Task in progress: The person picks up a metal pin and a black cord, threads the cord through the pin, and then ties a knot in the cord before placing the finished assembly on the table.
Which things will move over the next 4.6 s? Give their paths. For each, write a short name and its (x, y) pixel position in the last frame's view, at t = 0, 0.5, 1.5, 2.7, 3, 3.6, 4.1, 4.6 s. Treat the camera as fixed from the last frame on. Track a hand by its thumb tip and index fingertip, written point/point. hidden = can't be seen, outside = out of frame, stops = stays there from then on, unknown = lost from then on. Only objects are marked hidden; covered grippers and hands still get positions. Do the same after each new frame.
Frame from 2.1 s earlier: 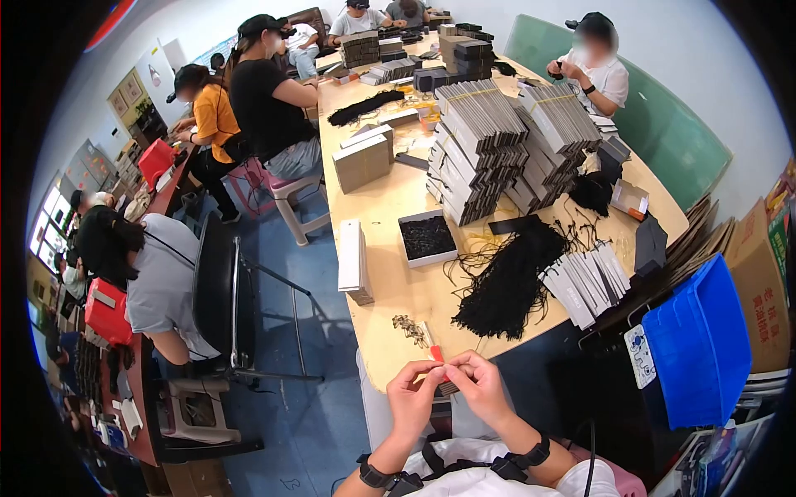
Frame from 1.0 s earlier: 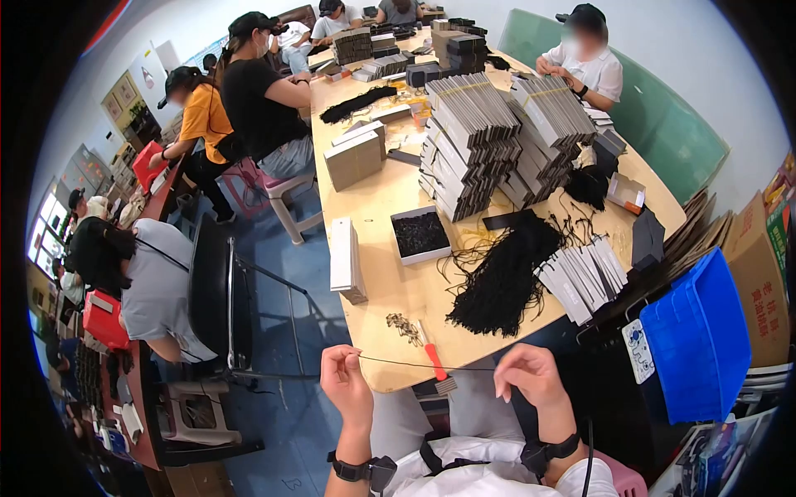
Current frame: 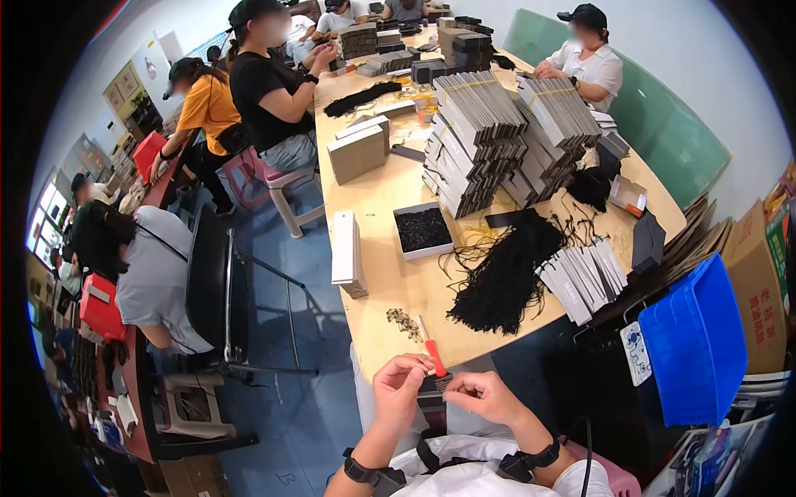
black cord (first): (434, 388) (447, 386) (452, 399) (452, 381) (450, 376) (453, 371) (449, 379) (442, 392)
left hand: (422, 370)/(425, 370) (449, 392)/(450, 391) (455, 398)/(447, 395) (443, 376)/(446, 370) (439, 376)/(440, 372) (441, 373)/(442, 379) (448, 385)/(448, 381) (438, 392)/(438, 390)
right hand: (449, 397)/(446, 393) (453, 385)/(451, 377) (456, 396)/(454, 388) (461, 382)/(463, 379) (461, 373)/(463, 370) (464, 367)/(467, 363) (458, 378)/(461, 376) (449, 386)/(448, 384)

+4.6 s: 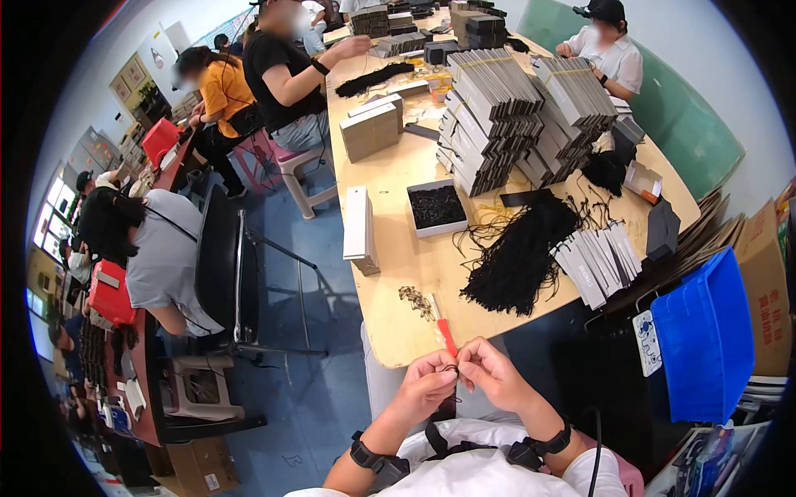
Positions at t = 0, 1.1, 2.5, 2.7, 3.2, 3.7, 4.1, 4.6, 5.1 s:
black cord (first): (454, 373) (454, 373) (460, 353) (459, 354) (461, 357) (462, 359) (466, 359) (469, 362) (467, 373)
left hand: (450, 373)/(450, 371) (446, 371)/(449, 371) (456, 356)/(450, 350) (455, 358)/(452, 352) (454, 357)/(456, 357) (456, 358)/(458, 358) (462, 359)/(464, 358) (461, 361)/(467, 360) (458, 366)/(457, 357)
right hand: (461, 366)/(460, 364) (461, 370)/(464, 363) (469, 354)/(472, 350) (469, 356)/(472, 350) (473, 360)/(466, 347) (478, 363)/(470, 350) (480, 365)/(476, 353) (469, 369)/(464, 352) (476, 376)/(476, 370)

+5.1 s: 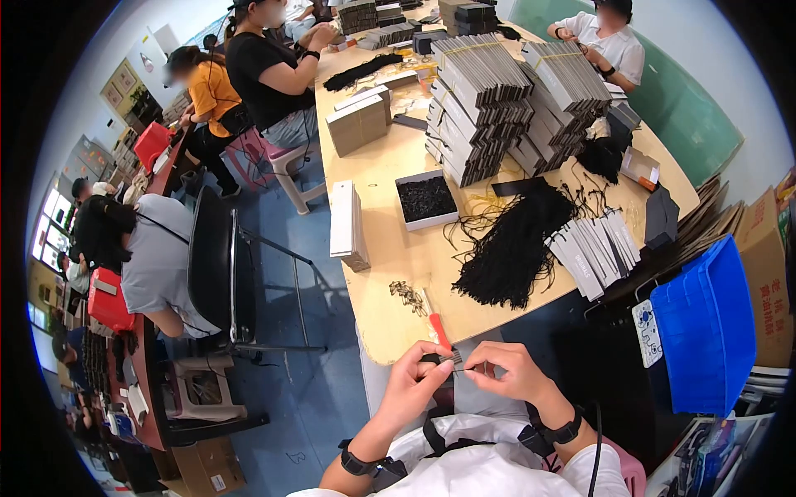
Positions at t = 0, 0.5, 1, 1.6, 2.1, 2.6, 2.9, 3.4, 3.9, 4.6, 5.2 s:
black cord (first): (459, 370) (460, 385) (449, 376) (448, 390) (447, 404) (444, 393) (480, 369) (474, 371) stops
left hand: (450, 364)/(449, 354) (443, 386)/(446, 374) (413, 381)/(412, 371) (399, 378)/(407, 378) (406, 404)/(412, 406) (393, 380)/(399, 376) (446, 387)/(443, 378) (438, 378)/(448, 370) (437, 378)/(448, 369) (446, 380)/(445, 378) (456, 386)/(453, 380)
right hand: (469, 373)/(468, 367) (476, 385)/(473, 379) (482, 379)/(480, 373) (482, 377)/(483, 378) (479, 402)/(478, 397) (489, 395)/(490, 391) (506, 363)/(509, 363) (495, 372)/(495, 370) (495, 373)/(493, 369) (499, 374)/(496, 371) (493, 377)/(493, 375)

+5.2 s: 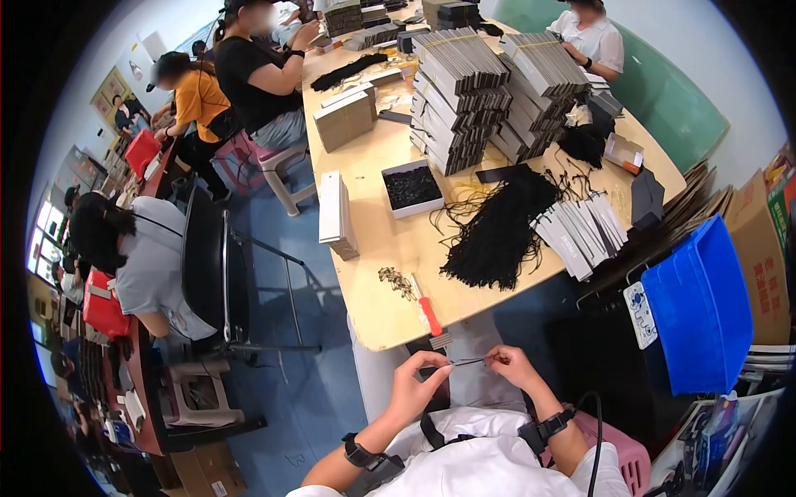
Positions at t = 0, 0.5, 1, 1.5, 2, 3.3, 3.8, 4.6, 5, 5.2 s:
black cord (first): (468, 362) (468, 363) (465, 383) (456, 380) (452, 380) hidden hidden hidden hidden hidden
grey paper tag: hidden hidden (477, 385) (465, 386) (472, 396) (522, 278) (558, 241) (559, 250) stops
left hand: (449, 369)/(445, 363) (448, 371)/(443, 368) (459, 392)/(459, 385) (456, 384)/(448, 366) (425, 349)/(422, 348) (411, 275)/(410, 256) (385, 307)/(383, 291) (374, 282)/(369, 271) (379, 277)/(373, 278) (379, 278)/(372, 280)
right hand: (486, 363)/(487, 361) (489, 365)/(488, 361) (470, 383)/(473, 374) (443, 401)/(435, 371) (463, 395)/(456, 381) (544, 285)/(550, 280) (555, 255)/(561, 244) (474, 276)/(478, 273) stops

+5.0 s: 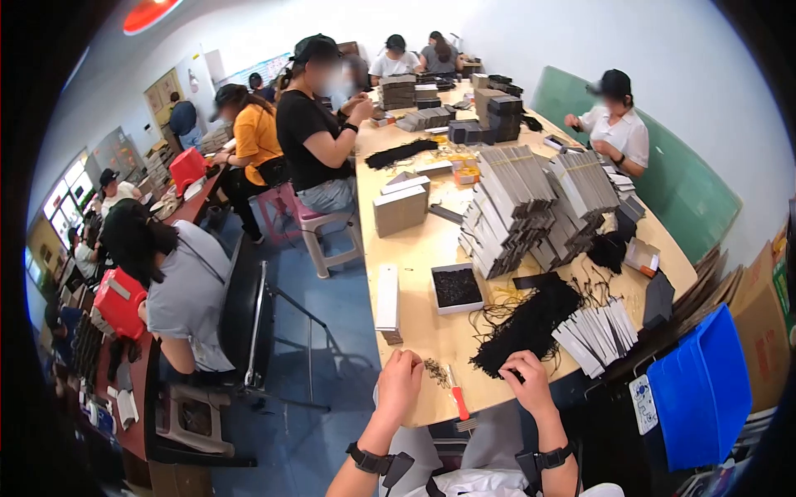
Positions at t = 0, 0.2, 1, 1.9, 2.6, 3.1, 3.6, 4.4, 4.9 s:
black cord (second): hidden hidden (521, 372) (513, 399) (491, 427) (479, 429) (487, 429) (500, 430) (490, 429)
small metal pin (second): hidden hidden hidden (425, 367) (476, 431) (474, 435) (478, 435) (484, 434) (484, 433)
left hand: (422, 365)/(416, 364) (421, 365)/(414, 366) (417, 362)/(411, 363) (422, 367)/(420, 363) (474, 434)/(471, 425) (478, 442)/(475, 434) (474, 434)/(468, 430) (482, 437)/(473, 437) (481, 438)/(473, 435)
right hand: (504, 372)/(508, 370) (504, 374)/(507, 371) (509, 373)/(512, 371) (508, 392)/(508, 395) (495, 426)/(493, 425) (486, 433)/(485, 429) (492, 426)/(489, 424) (500, 435)/(498, 425) (491, 434)/(492, 427)

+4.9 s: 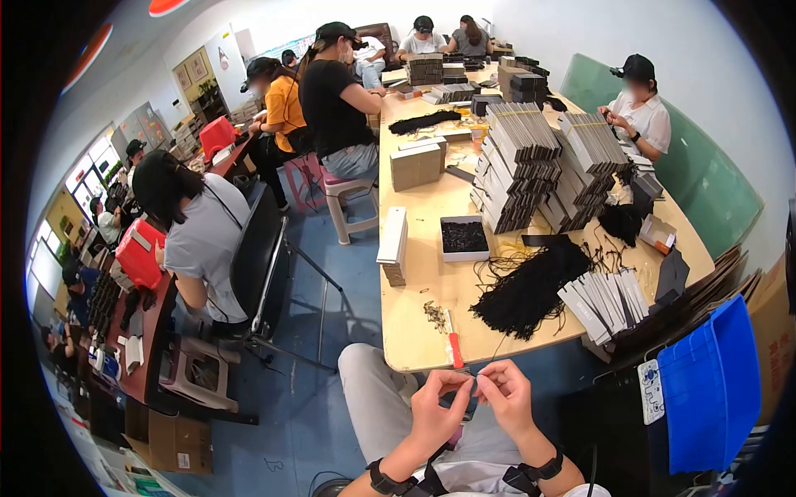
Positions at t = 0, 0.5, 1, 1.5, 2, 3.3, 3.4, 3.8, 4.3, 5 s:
black cord (second): (480, 374) (477, 374) (488, 379) (469, 393) (473, 404) (469, 422) (470, 421) (473, 411) stops
left hand: (469, 382)/(461, 379) (464, 377)/(453, 372) (458, 396)/(449, 387) (457, 382)/(445, 371) (469, 418)/(467, 386) (463, 424)/(461, 402) (464, 423)/(461, 397) (466, 413)/(462, 392) (470, 416)/(468, 392) (474, 416)/(481, 391)
right hand: (481, 380)/(483, 374) (479, 385)/(477, 372) (514, 363)/(515, 360) (479, 408)/(485, 403) (476, 398)/(470, 393) (473, 415)/(467, 407) (474, 414)/(470, 408) (479, 412)/(480, 408) stops

